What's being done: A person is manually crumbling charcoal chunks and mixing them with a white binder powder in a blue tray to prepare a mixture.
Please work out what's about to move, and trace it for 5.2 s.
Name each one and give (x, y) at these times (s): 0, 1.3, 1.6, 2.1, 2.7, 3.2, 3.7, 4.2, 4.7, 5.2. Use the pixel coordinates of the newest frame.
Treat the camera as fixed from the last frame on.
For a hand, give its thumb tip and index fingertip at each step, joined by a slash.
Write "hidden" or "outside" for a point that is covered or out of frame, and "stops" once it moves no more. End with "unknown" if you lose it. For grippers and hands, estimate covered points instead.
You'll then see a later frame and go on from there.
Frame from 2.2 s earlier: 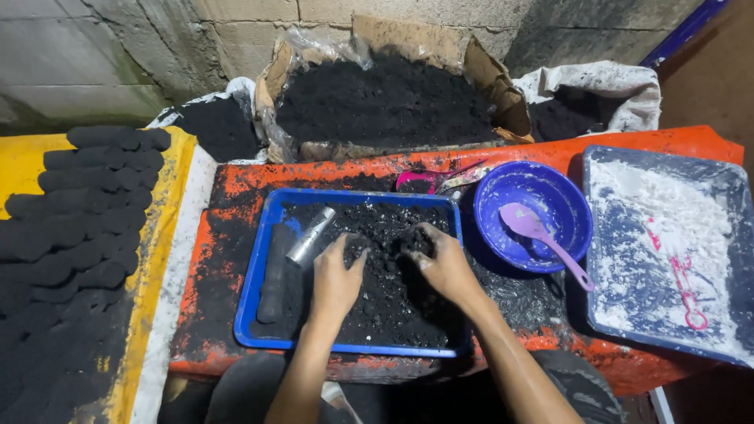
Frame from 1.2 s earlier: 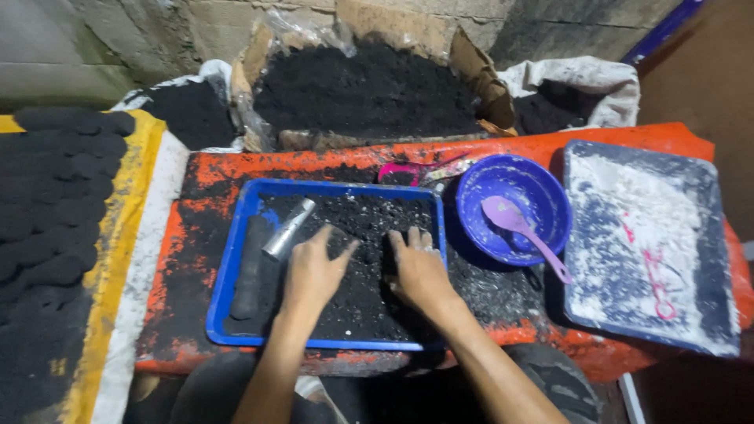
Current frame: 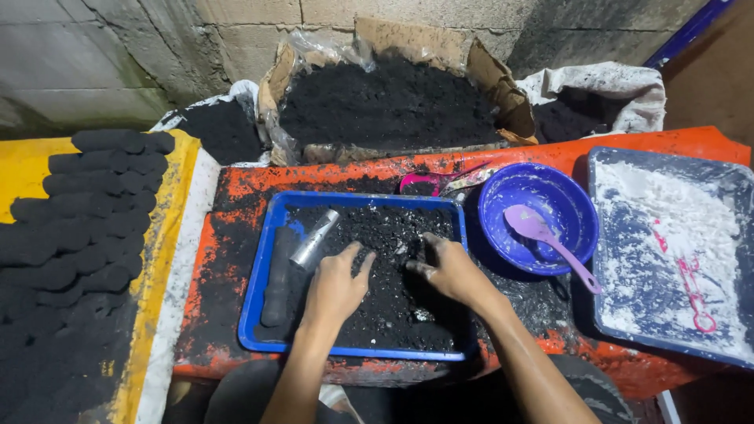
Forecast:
left hand: (374, 256)/(361, 249) (379, 275)/(372, 250) (378, 261)/(374, 253) (385, 261)/(372, 255) (404, 274)/(403, 254) (385, 245)/(379, 266) (377, 251)/(366, 257) (419, 276)/(380, 241) (376, 262)/(370, 254) (414, 307)/(407, 254)
right hand: (417, 272)/(423, 239) (416, 298)/(404, 240) (414, 264)/(409, 252) (411, 252)/(416, 243) (417, 252)/(423, 220) (415, 266)/(412, 243) (422, 262)/(427, 243) (408, 292)/(403, 241) (427, 254)/(423, 246) (424, 280)/(413, 237)

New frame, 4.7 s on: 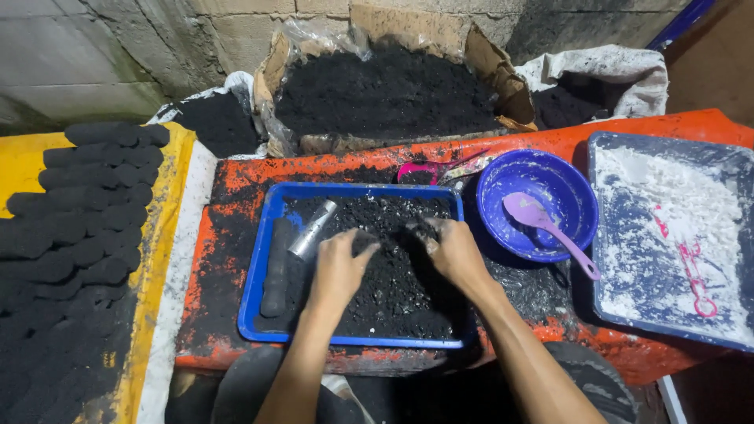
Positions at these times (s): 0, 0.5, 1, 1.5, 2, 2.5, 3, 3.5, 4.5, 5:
left hand: (374, 248)/(368, 241) (412, 293)/(406, 241) (384, 249)/(372, 258) (407, 267)/(398, 232) (391, 245)/(364, 220) (382, 268)/(383, 233) (389, 242)/(371, 218) (380, 245)/(364, 236) (370, 226)/(357, 228) (360, 236)/(352, 236)
right hand: (425, 240)/(422, 232) (421, 265)/(410, 223) (388, 242)/(400, 228) (413, 239)/(415, 205) (395, 277)/(398, 229) (408, 242)/(404, 213) (393, 279)/(390, 235) (418, 260)/(416, 238) (404, 251)/(401, 230) (407, 239)/(409, 222)

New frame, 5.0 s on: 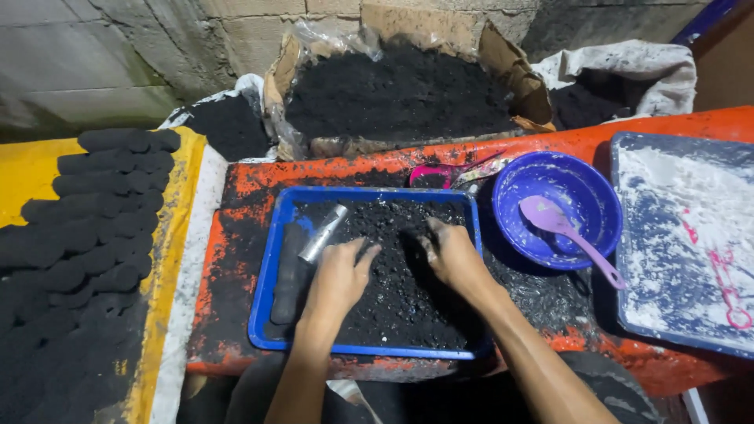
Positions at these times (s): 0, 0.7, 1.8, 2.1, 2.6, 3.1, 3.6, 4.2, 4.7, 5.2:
black charcoal and binder mixture: (397, 277) (388, 269) (413, 280) (415, 276) (415, 280) (528, 249) (488, 228) (392, 280) (386, 276) (393, 276)
left hand: (372, 248)/(364, 247) (346, 220)/(333, 224) (435, 310)/(405, 237) (392, 273)/(403, 241) (395, 260)/(385, 228) (424, 212)/(430, 197) (439, 218)/(441, 198) (400, 298)/(365, 239) (357, 281)/(353, 251) (377, 261)/(367, 229)
right hand: (420, 249)/(422, 231) (360, 326)/(356, 255) (418, 250)/(422, 228) (426, 239)/(427, 211) (433, 247)/(431, 215) (557, 235)/(550, 213) (510, 202)/(515, 175) (423, 324)/(403, 232) (404, 264)/(400, 236) (429, 302)/(410, 225)

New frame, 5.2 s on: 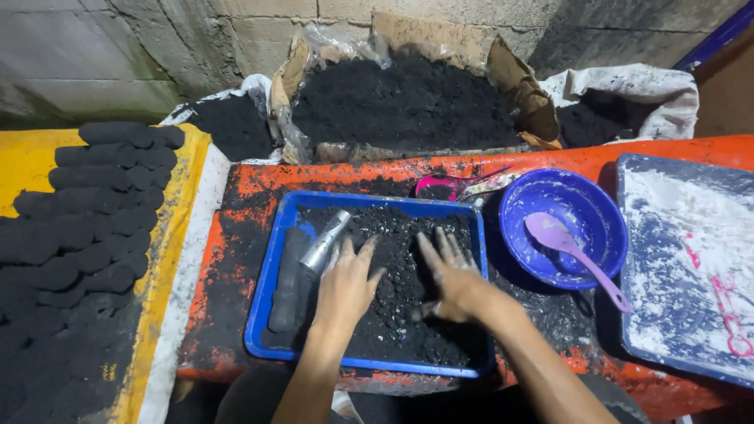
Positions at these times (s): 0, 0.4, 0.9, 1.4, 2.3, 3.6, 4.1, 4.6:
left hand: (383, 272)/(374, 238) (374, 265)/(369, 243) (373, 269)/(364, 244) (369, 240)/(352, 241) (391, 243)/(378, 236) (400, 330)/(355, 275) (379, 282)/(377, 251) (378, 254)/(363, 261)
right hand: (436, 317)/(419, 237) (408, 287)/(399, 242) (431, 256)/(436, 242) (410, 271)/(396, 235) (389, 258)/(395, 226) (405, 350)/(435, 263) (416, 284)/(398, 267) (439, 260)/(434, 228)

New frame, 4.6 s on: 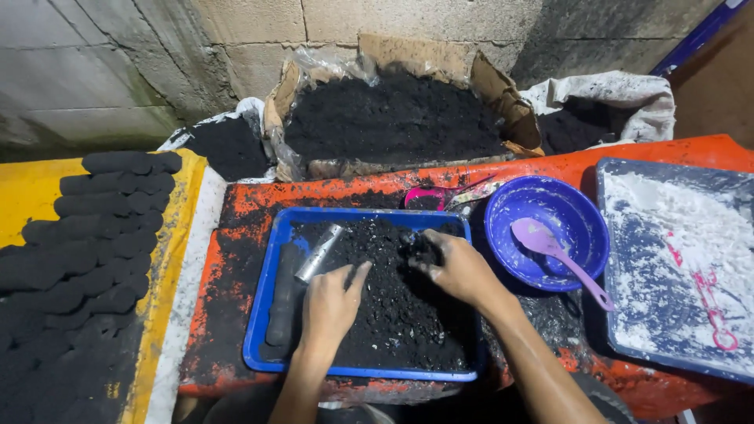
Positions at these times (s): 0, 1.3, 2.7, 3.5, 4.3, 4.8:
left hand: (368, 265)/(355, 272) (371, 271)/(348, 256) (392, 303)/(389, 266) (356, 280)/(347, 264) (361, 315)/(350, 290) (395, 299)/(386, 273)
right hand: (427, 268)/(422, 237) (405, 268)/(418, 247) (434, 277)/(424, 239) (397, 279)/(396, 251) (408, 315)/(392, 275) (384, 289)/(387, 263)

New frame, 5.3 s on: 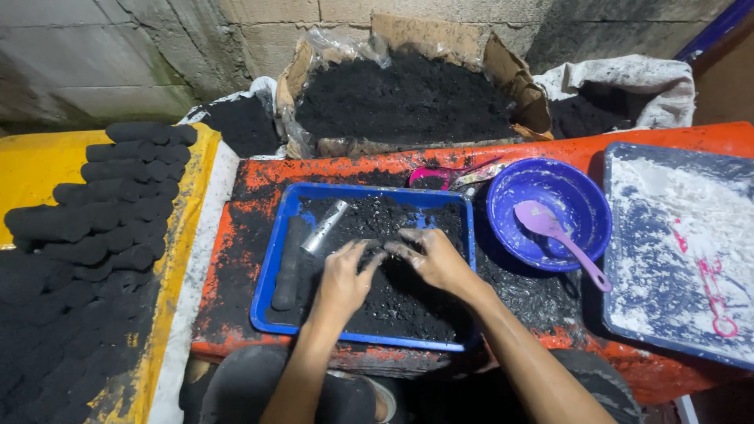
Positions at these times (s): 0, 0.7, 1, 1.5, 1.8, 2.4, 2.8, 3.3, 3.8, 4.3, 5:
black charcoal and binder mixture: (395, 271) (391, 270) (380, 270) (384, 273) (384, 270) (385, 268) (385, 269) (381, 268) (379, 268) (382, 268) (392, 268)
left hand: (382, 257)/(376, 245) (362, 256)/(351, 267) (351, 252)/(347, 244) (356, 252)/(332, 237) (344, 248)/(336, 235) (355, 248)/(348, 267) (354, 250)/(343, 247) (348, 243)/(338, 243) (344, 242)/(339, 239) (354, 242)/(351, 238) (384, 280)/(387, 250)
right hand: (383, 250)/(387, 241) (422, 259)/(416, 236) (380, 302)/(364, 233) (406, 258)/(407, 253) (415, 244)/(413, 224) (412, 246)/(402, 213) (403, 248)/(397, 217) (385, 235)/(385, 216) (403, 256)/(400, 233) (399, 242)/(404, 236) (399, 272)/(386, 236)

